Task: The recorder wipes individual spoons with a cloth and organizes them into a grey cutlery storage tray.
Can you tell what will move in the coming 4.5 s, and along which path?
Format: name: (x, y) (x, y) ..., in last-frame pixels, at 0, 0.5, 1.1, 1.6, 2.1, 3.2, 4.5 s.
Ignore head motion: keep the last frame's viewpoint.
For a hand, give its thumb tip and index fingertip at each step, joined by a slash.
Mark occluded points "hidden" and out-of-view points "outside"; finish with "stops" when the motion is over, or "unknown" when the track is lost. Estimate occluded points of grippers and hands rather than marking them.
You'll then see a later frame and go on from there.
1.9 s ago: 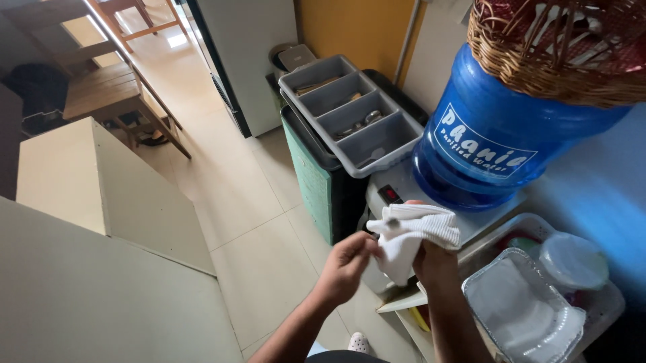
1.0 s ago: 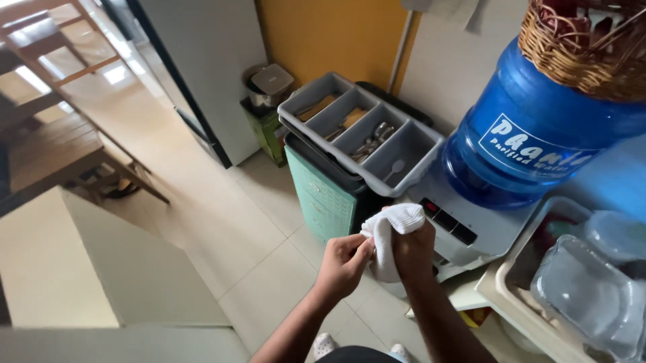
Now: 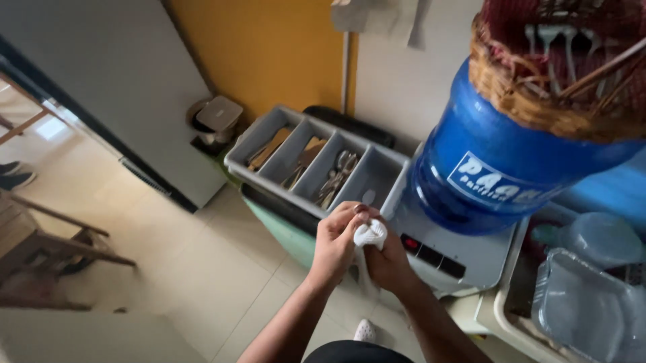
white cloth: (369, 236) (392, 193) (359, 166) (348, 171) (351, 194) outside outside
metal spoon: (363, 217) (364, 177) hidden hidden (328, 161) hidden hidden
left hand: (364, 214)/(374, 215) (357, 180)/(365, 194) (331, 160)/(321, 172) (314, 158)/(320, 162) (317, 181)/(331, 169) (442, 323)/(480, 293) outside
right hand: (367, 235)/(359, 215) (398, 194)/(397, 174) (367, 166)/(362, 158) (352, 167)/(352, 160) (359, 192)/(361, 179) outside outside

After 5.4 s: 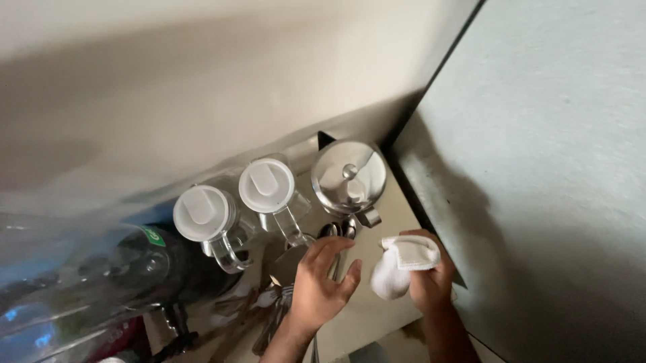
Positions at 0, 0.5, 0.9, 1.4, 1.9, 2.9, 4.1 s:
white cloth: (404, 260) (402, 248) (399, 254) (381, 257) (341, 273) (333, 279) (429, 347)
metal cake server: (285, 268) (285, 268) (285, 268) (285, 268) (285, 268) (287, 260) (373, 348)
left hand: (356, 265)/(349, 244) (349, 244)/(342, 229) (354, 245)/(349, 232) (340, 254)/(334, 243) (300, 268)/(295, 260) (294, 274)/(281, 255) (373, 362)/(353, 331)
right hand: (408, 253)/(405, 239) (411, 244)/(405, 227) (405, 247)/(400, 234) (388, 252)/(381, 238) (346, 268)/(339, 256) (339, 276)/(332, 264) (452, 342)/(386, 283)

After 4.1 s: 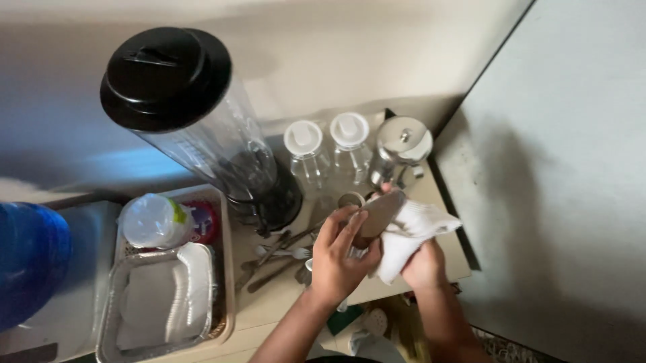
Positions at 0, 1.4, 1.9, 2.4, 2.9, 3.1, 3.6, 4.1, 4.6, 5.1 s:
white cloth: (414, 230) (159, 362) outside outside outside outside outside outside outside outside
metal cake server: (376, 218) outside outside outside outside outside outside outside outside outside
left hand: (374, 242)/(364, 213) outside outside outside outside outside outside outside outside outside
right hand: (428, 221)/(392, 190) (156, 361)/(157, 348) outside (3, 349)/(2, 341) (2, 290)/outside outside outside outside outside outside

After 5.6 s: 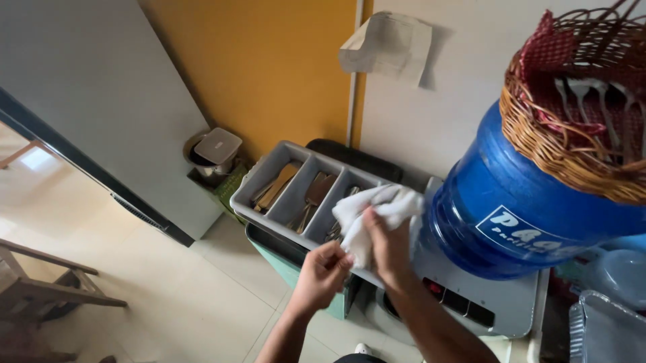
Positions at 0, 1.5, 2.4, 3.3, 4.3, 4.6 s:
white cloth: (371, 212) (328, 264) (362, 342) (362, 311) (323, 246) (314, 242)
metal cake server: hidden (282, 191) (324, 331) (309, 303) (280, 241) (274, 228)
left hand: (352, 257)/(346, 267) (277, 208)/(288, 233) outside (304, 334)/(293, 335) (272, 260)/(264, 267) (266, 247)/(255, 257)
right hand: (370, 212)/(377, 202) (327, 268)/(333, 259) (348, 342)/(374, 328) (360, 303)/(376, 295) (324, 240)/(343, 233) (310, 238)/(335, 234)

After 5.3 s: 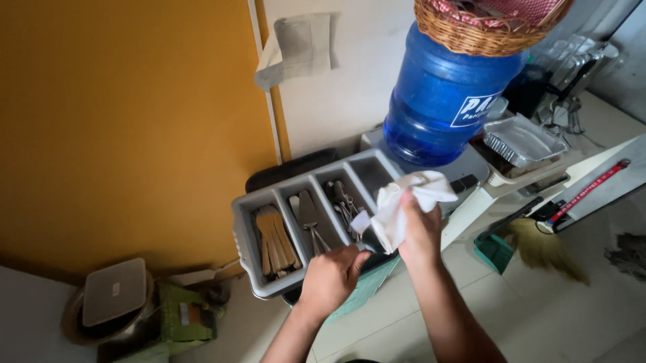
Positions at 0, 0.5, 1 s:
white cloth: (406, 202) (394, 203) (363, 202)
metal cake server: (365, 234) (362, 240) (322, 201)
left hand: (368, 257)/(357, 261) (363, 254)/(357, 252) (331, 220)/(334, 223)
right hand: (409, 196)/(411, 182) (390, 196)/(397, 181) (359, 203)/(361, 191)

